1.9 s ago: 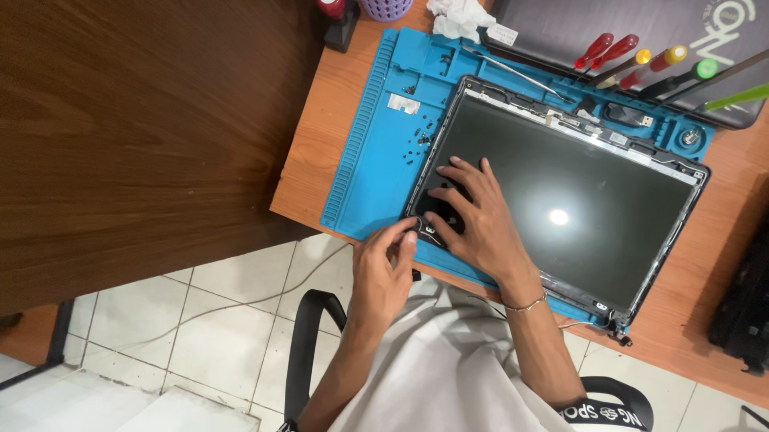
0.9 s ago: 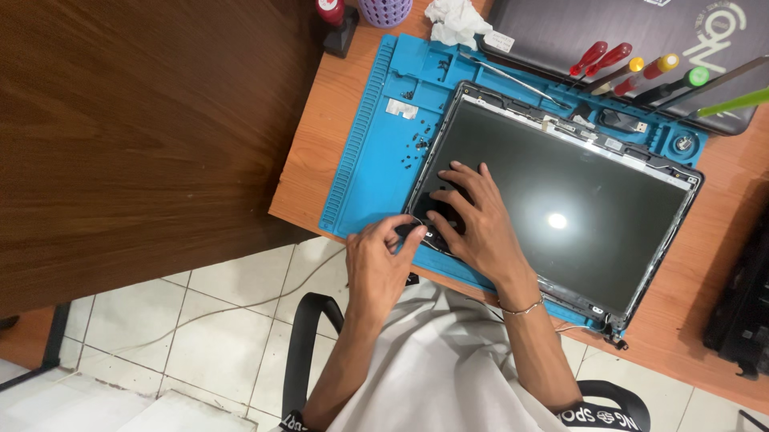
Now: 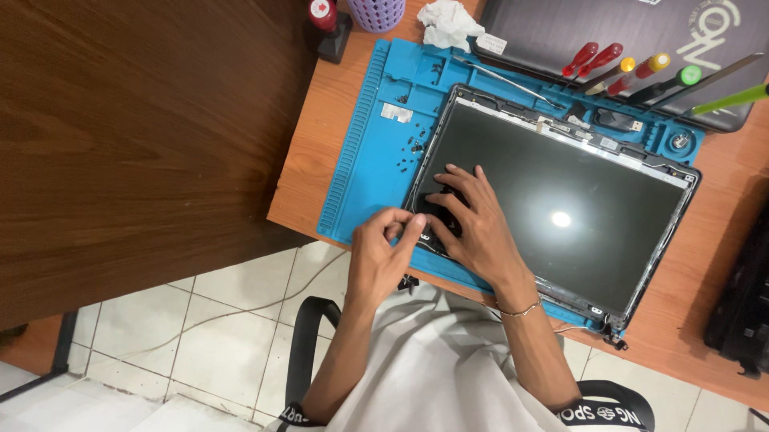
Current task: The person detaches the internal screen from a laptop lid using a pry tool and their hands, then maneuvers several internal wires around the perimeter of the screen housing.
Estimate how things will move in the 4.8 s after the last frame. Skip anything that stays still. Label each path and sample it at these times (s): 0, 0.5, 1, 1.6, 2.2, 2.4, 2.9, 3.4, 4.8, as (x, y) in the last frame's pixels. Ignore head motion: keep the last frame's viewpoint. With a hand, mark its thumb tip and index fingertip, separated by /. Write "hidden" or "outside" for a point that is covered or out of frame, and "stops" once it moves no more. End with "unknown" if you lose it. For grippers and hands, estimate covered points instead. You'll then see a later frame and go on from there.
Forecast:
thin grey and black antenna wires: (417, 221) (411, 219) (415, 206) (424, 187) (419, 178) (423, 172) (426, 167) (428, 168) (431, 163)
left hand: (420, 220)/(410, 228) (409, 196)/(410, 199) (413, 174)/(411, 179) (428, 184)/(422, 188) (424, 157)/(421, 160) (430, 147)/(424, 149) (431, 125)/(428, 133) (443, 109)/(434, 124) (452, 81)/(448, 84)
right hand: (429, 220)/(430, 200) (440, 211)/(443, 190) (443, 210)/(446, 188) (444, 210)/(447, 188) (447, 210)/(450, 189) (449, 210)/(451, 190) (448, 210)/(451, 190) (447, 209)/(452, 188) (492, 179)/(502, 147)

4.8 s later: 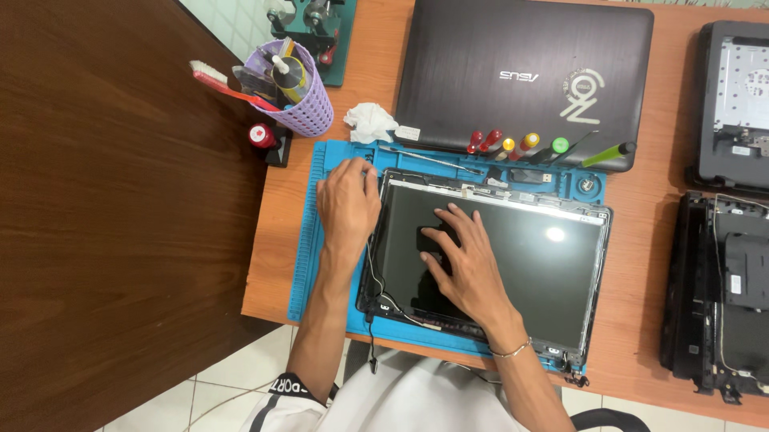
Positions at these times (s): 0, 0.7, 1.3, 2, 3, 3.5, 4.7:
thin grey and black antenna wires: (370, 240) (373, 242) (386, 238) (424, 191) (451, 201) (427, 215) (407, 230)
left hand: (373, 169)/(370, 171) (392, 168)/(389, 170) (409, 157)/(411, 161) (423, 189)/(416, 174) (445, 207)/(446, 200) (425, 215)/(425, 206) (408, 330)/(405, 328)
right hand: (418, 252)/(419, 224) (420, 252)/(421, 224) (426, 260)/(427, 234) (430, 263)/(433, 233) (500, 272)/(519, 236) (489, 293)/(494, 257) (539, 361)/(546, 342)

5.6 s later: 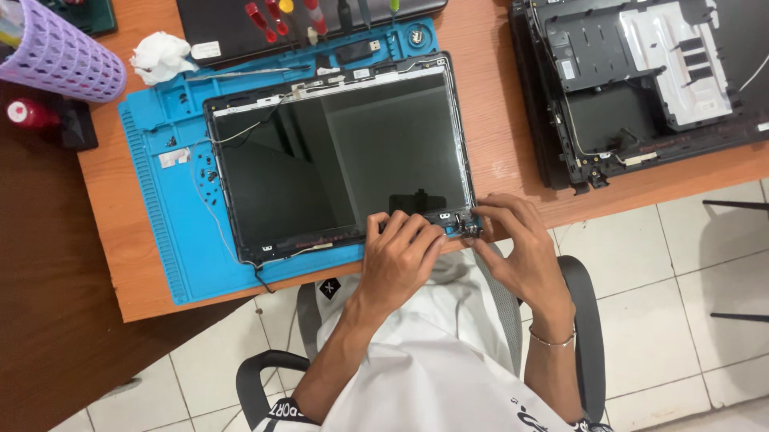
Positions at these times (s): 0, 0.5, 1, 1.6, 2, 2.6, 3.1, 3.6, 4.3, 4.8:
left hand: (439, 239)/(435, 233) (412, 236)/(411, 207) (375, 220)/(369, 198) (319, 249)/(276, 190) (322, 244)/(276, 195) (285, 218)/(240, 193) (280, 222)/(247, 201) (261, 211)/(235, 197) (282, 214)/(251, 198) (287, 214)/(255, 198)
right hand: (471, 243)/(477, 206) (464, 242)/(473, 199) (452, 250)/(469, 194) (466, 210)/(463, 184) (460, 209)/(464, 180) (471, 200)/(466, 173) (475, 199)/(471, 178) (473, 197)/(469, 170) (475, 184)/(477, 163) (468, 191)/(467, 160)

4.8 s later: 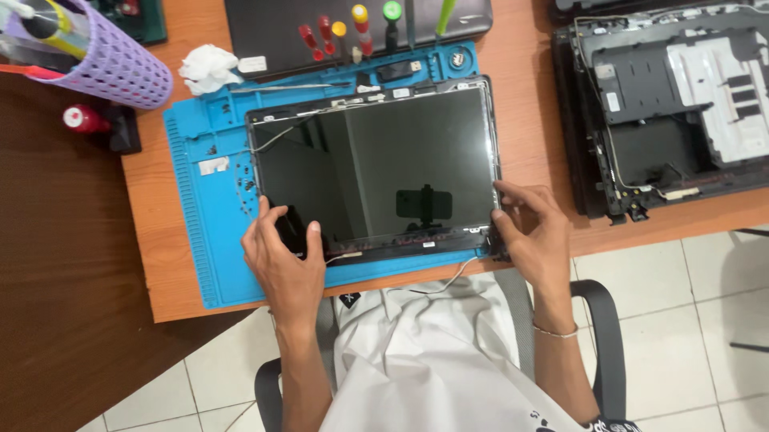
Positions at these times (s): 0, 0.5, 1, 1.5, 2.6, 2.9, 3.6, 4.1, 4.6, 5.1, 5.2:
metal hinge with long thin bracket: (496, 244) (496, 244) (492, 243) (489, 231) (524, 142) (513, 143) (572, 158) (642, 81) outside outside outside
left hand: (315, 227)/(285, 209) (313, 227)/(285, 207) (432, 240)/(435, 215) (439, 234)/(444, 216) (493, 226)/(492, 210) (477, 224)/(483, 213) (479, 232)/(492, 231) (545, 120)/(562, 115) outside outside outside
right hand: (497, 214)/(497, 184) (492, 216)/(495, 186) (499, 259)/(489, 236) (494, 266)/(493, 245) (497, 236)/(504, 218) (482, 227)/(492, 210) (619, 143)/(641, 96) (760, 25)/outside outside outside outside

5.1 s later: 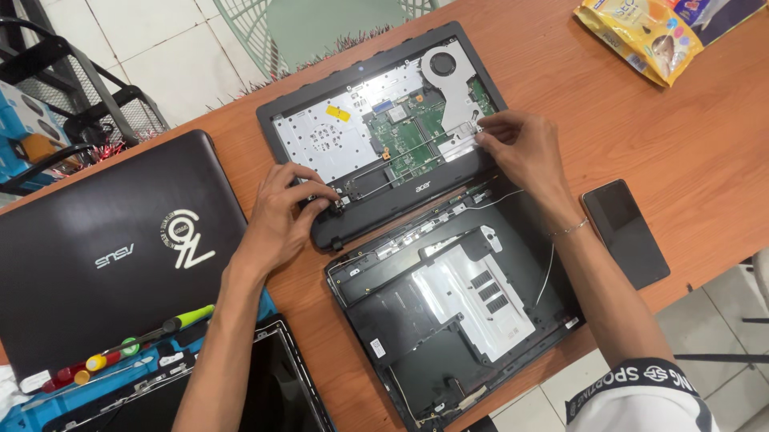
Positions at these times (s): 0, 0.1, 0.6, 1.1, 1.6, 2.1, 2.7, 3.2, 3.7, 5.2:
left hand: (327, 204)/(334, 197) (325, 204)/(334, 197) (307, 225)/(304, 222) (258, 356)/(246, 356) outside outside outside outside outside outside
right hand: (475, 129)/(478, 114) (475, 130)/(478, 113) (481, 144)/(487, 145) (391, 291)/(397, 279) outside outside outside outside outside outside

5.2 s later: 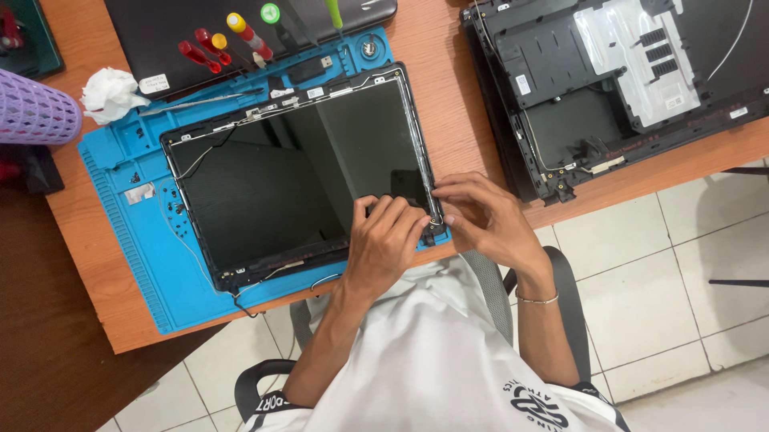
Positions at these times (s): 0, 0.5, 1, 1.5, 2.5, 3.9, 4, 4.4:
thin white antenna wire: (434, 222) (433, 222) (438, 220) (434, 219) (401, 185) (369, 162) (368, 161) (337, 150)
left hand: (427, 218)/(421, 220) (426, 219)/(421, 219) (437, 224)/(430, 224) (429, 219)/(423, 216) (385, 191)/(376, 193) (346, 191)/(336, 194) (345, 192)/(335, 195) (292, 196)/(286, 201)
right hand: (446, 220)/(437, 194) (444, 220)/(437, 194) (446, 220)/(439, 193) (446, 218)/(437, 192) (438, 183)/(439, 162) (417, 133)/(425, 118) (415, 129)/(422, 113) (407, 120)/(412, 98)

